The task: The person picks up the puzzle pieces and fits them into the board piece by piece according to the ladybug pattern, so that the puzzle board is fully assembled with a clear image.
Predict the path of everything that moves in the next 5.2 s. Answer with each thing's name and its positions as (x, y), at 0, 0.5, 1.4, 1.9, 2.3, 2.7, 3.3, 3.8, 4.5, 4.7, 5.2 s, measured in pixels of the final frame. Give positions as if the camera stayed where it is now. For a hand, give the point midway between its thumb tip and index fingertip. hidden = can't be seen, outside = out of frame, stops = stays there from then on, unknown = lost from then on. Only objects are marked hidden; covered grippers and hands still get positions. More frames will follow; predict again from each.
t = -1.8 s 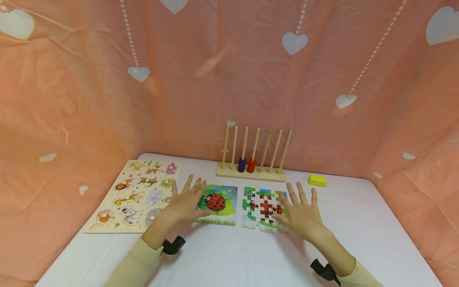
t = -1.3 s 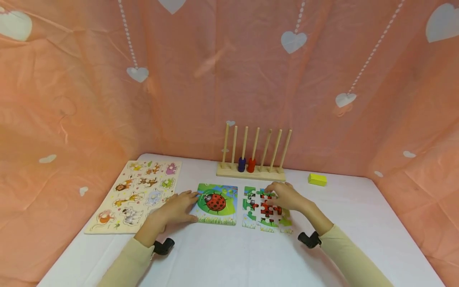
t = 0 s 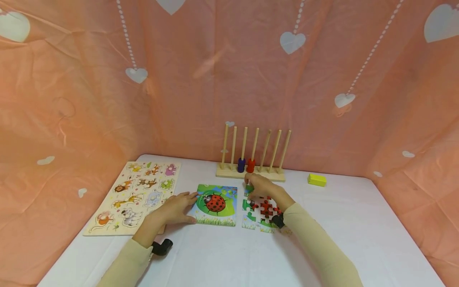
green corner puzzle piece with ladybug antenna: (249, 190) (242, 188) (211, 190) (209, 191) (206, 190) stops
right hand: (244, 192) (238, 184) (210, 190) (207, 194) (203, 195) (206, 199) unknown

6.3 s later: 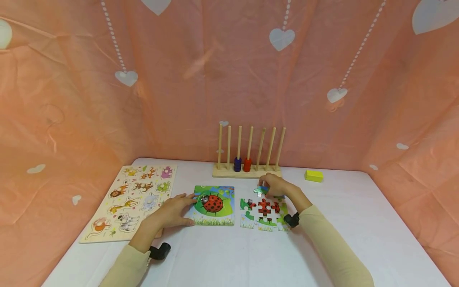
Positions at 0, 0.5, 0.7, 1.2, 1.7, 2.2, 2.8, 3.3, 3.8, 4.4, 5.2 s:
blue-green edge puzzle piece: (262, 190) (259, 187) (248, 184) (214, 190) stops
right hand: (259, 192) (255, 188) (244, 186) (211, 190) (210, 189) (211, 192) (210, 192) (209, 191) (209, 191) (208, 211) (209, 207)

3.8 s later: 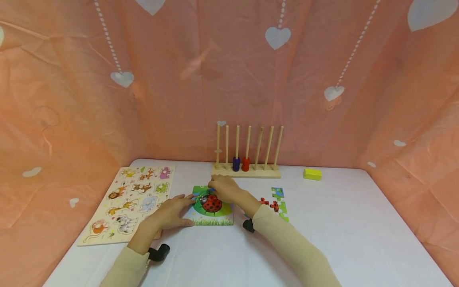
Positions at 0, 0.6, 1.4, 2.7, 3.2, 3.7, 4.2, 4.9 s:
blue corner puzzle piece: (278, 192) (278, 192) (278, 192) (277, 192) (277, 192) (277, 190) (252, 186) (226, 191)
right hand: (208, 191) (207, 211) (208, 208) (274, 194) (273, 193) (274, 191) (248, 184) (221, 192)

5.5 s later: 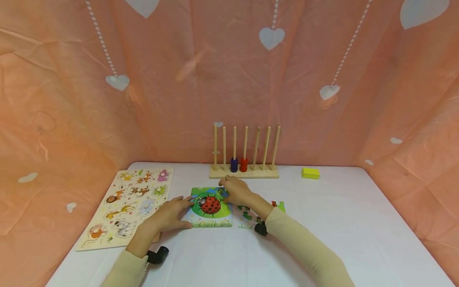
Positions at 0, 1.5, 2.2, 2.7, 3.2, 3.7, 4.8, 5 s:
green leaf edge puzzle piece: (242, 207) (242, 207) (242, 207) (242, 207) (242, 207) (243, 203) (240, 201) (233, 199)
right hand: (218, 196) (217, 197) (214, 209) (216, 208) (238, 200) (239, 204) (235, 201) (228, 199)

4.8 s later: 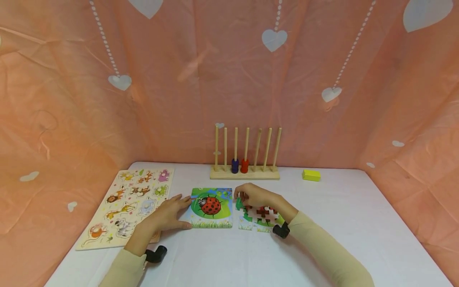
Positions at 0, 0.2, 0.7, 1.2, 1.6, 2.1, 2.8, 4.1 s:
green leaf edge puzzle piece: (241, 203) (234, 201) (207, 204) (198, 204) stops
right hand: (235, 202) (229, 200) (205, 203) (195, 207) (197, 208) (195, 205) (195, 227) (192, 223)

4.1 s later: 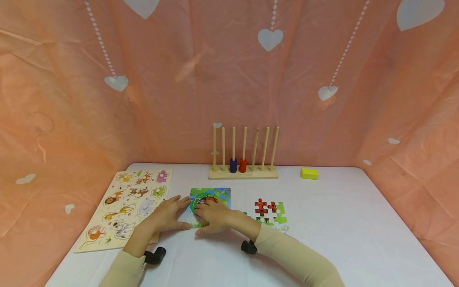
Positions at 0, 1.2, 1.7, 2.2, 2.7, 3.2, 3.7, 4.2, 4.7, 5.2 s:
red black-spotted puzzle piece: (261, 206) (261, 206) (260, 206) (260, 206) (261, 204) (254, 199) (233, 197) (215, 203) (212, 204) (209, 206)
right hand: (191, 223) (191, 220) (229, 205) (255, 206) (256, 209) (247, 201) (228, 196) (211, 204) (210, 206) (204, 209)

